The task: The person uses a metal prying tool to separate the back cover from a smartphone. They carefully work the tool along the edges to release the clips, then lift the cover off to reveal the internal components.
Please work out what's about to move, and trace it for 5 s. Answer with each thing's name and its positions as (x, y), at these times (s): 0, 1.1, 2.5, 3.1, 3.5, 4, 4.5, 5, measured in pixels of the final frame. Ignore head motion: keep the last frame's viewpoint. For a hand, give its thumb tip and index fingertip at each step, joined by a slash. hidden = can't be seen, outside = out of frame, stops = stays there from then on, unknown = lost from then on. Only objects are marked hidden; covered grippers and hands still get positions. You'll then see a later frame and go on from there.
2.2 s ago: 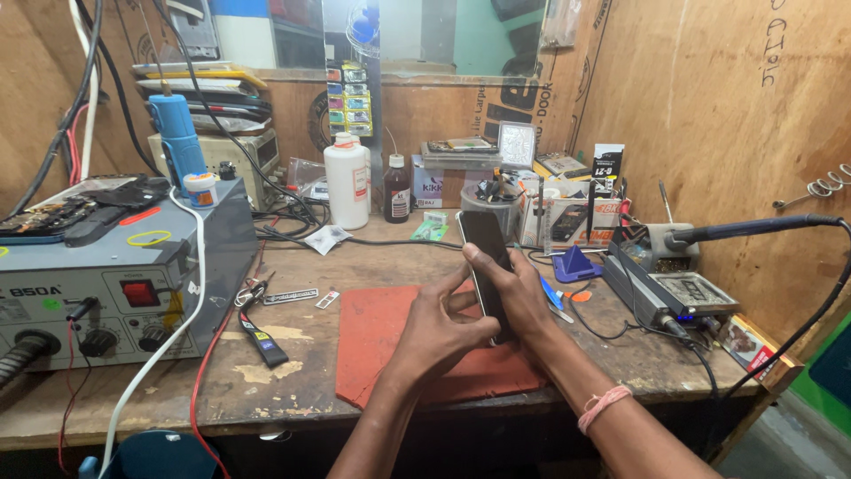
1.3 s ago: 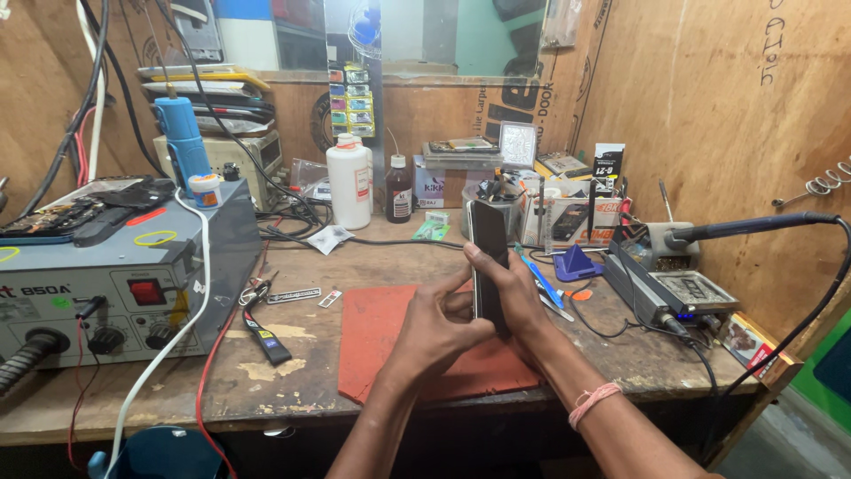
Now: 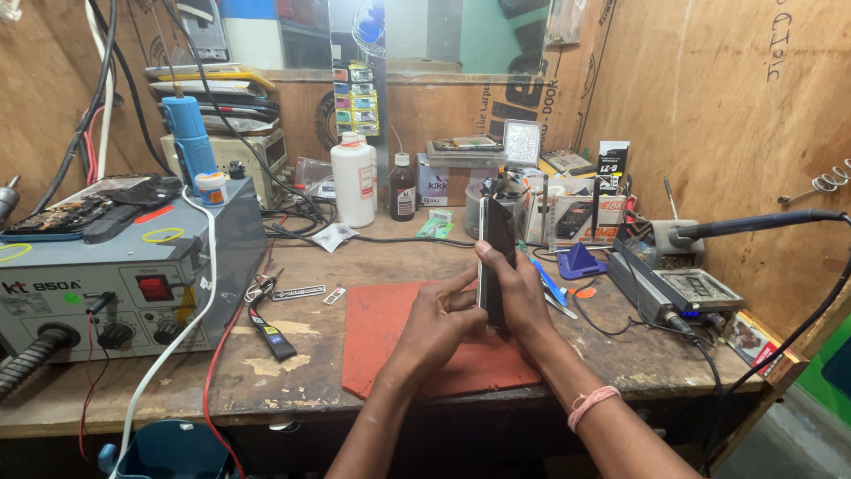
black smartphone: (499, 262) (498, 272) (469, 292) (463, 299) (451, 296) (459, 298) (459, 311) (458, 317)
white phone back cover: (481, 263) (488, 261) (377, 264) (376, 270) (387, 273) stops
left hand: (483, 315)/(485, 264) (488, 303)/(485, 264) (376, 283)/(351, 271) (422, 281)/(404, 259) (415, 279)/(402, 270) (387, 270)/(410, 270) (379, 269)/(396, 269) (385, 275)/(395, 270)
right hand: (484, 245)/(482, 262) (507, 241)/(489, 265) (488, 263)/(466, 279) (477, 289)/(453, 265) (469, 288)/(473, 253) (484, 273)/(501, 244) (476, 284)/(486, 271) (467, 296)/(460, 287)

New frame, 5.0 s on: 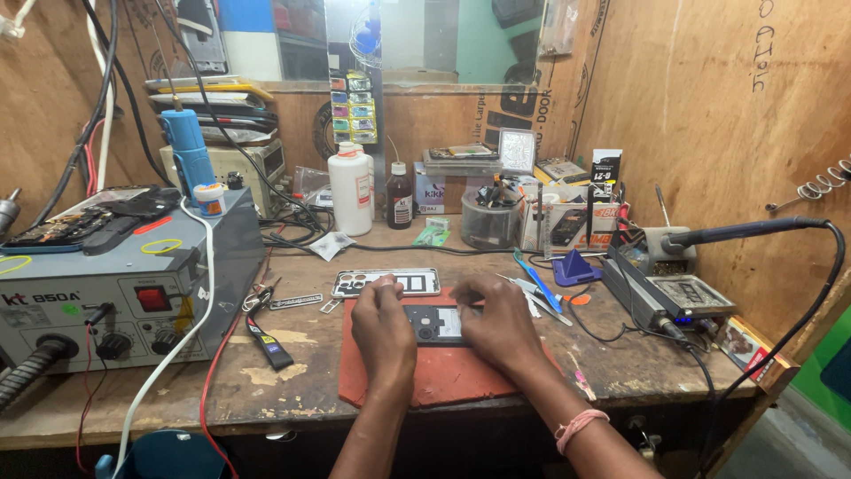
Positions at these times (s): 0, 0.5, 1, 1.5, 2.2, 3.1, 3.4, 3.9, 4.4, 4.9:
precision screwdriver: hidden hidden hidden hidden (528, 284) (543, 239) (559, 237) (519, 245) (497, 262) (474, 264)
long blue plastic tool: (540, 283) (540, 283) (532, 271) (525, 261) (523, 265) (548, 279) stops
left hand: (382, 283)/(392, 278) (433, 317)/(420, 286) (447, 343)/(430, 295) (430, 326)/(415, 282) (427, 332)/(410, 282) (402, 298)/(378, 282) (403, 305)/(384, 283) (428, 347)/(413, 290) (386, 290)/(400, 300) (403, 306)/(398, 301)
right hand: (464, 303)/(457, 294) (478, 298)/(473, 290) (483, 285)/(490, 272) (545, 288)/(535, 282) (541, 285)/(543, 275) (544, 245)/(553, 236) (558, 239)/(567, 238) (525, 232)/(519, 237) (488, 271)/(488, 265) (466, 269)/(483, 250)

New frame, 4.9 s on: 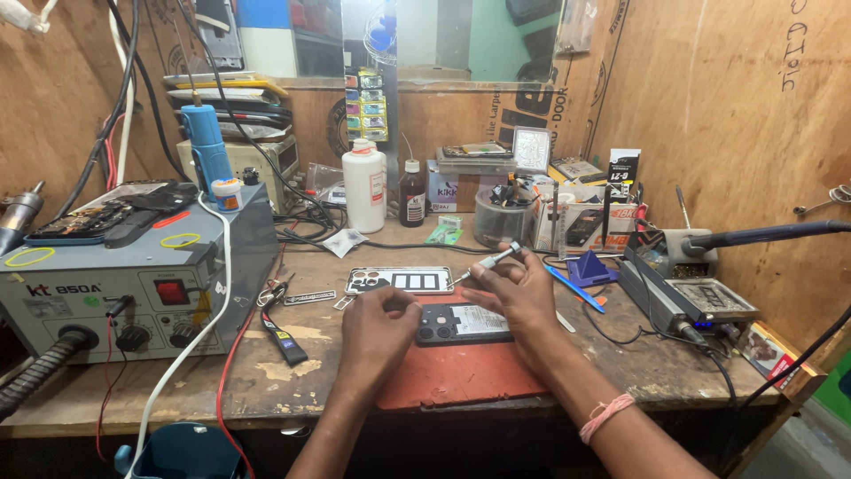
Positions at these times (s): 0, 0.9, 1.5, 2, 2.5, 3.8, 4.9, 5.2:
precision screwdriver: (487, 263) (470, 267) (452, 263) stops
left hand: (416, 304)/(410, 299) (420, 343)/(419, 330) (428, 373)/(421, 337) (427, 375)/(420, 338) (419, 332)/(413, 332) (412, 303)/(412, 302) stops
right hand: (479, 269)/(496, 250) (463, 275)/(481, 228) (436, 272)/(448, 221) (435, 275)/(448, 223) (438, 274)/(445, 216) (447, 273)/(458, 218) (455, 276)/(455, 220) (443, 278)/(453, 220)

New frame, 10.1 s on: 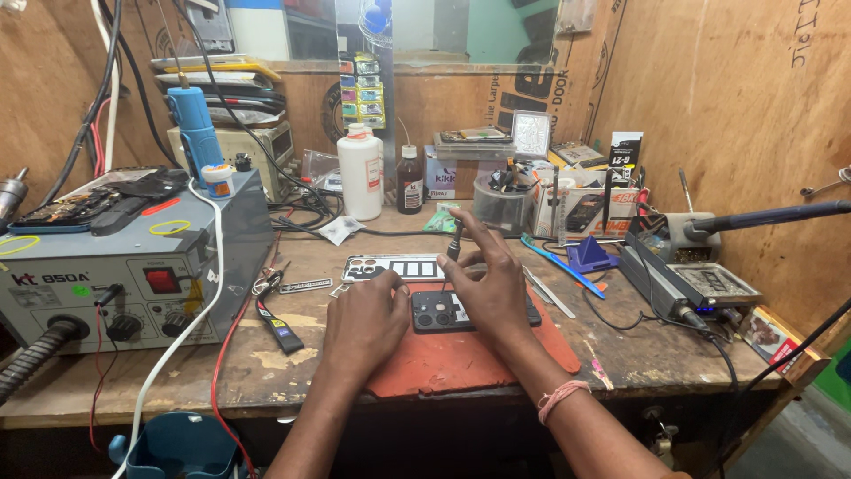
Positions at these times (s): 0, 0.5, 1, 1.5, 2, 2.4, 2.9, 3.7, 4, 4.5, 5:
left hand: (404, 287)/(399, 292) (426, 294)/(403, 298) (390, 285)/(403, 301) (389, 289)/(399, 302) (390, 290)/(400, 301) (390, 291)/(400, 302) (384, 288)/(394, 296) (404, 290)/(394, 298) (404, 290)/(394, 297) (403, 291)/(394, 297) (419, 303)/(410, 290)
right hand: (440, 265)/(454, 206) (424, 283)/(449, 206) (452, 257)/(461, 208) (447, 272)/(453, 209) (455, 266)/(452, 202) (450, 266)/(444, 205) (443, 271)/(446, 207) (444, 268)/(452, 206) (459, 260)/(456, 200) (449, 269)/(462, 207) (452, 262)/(476, 216)

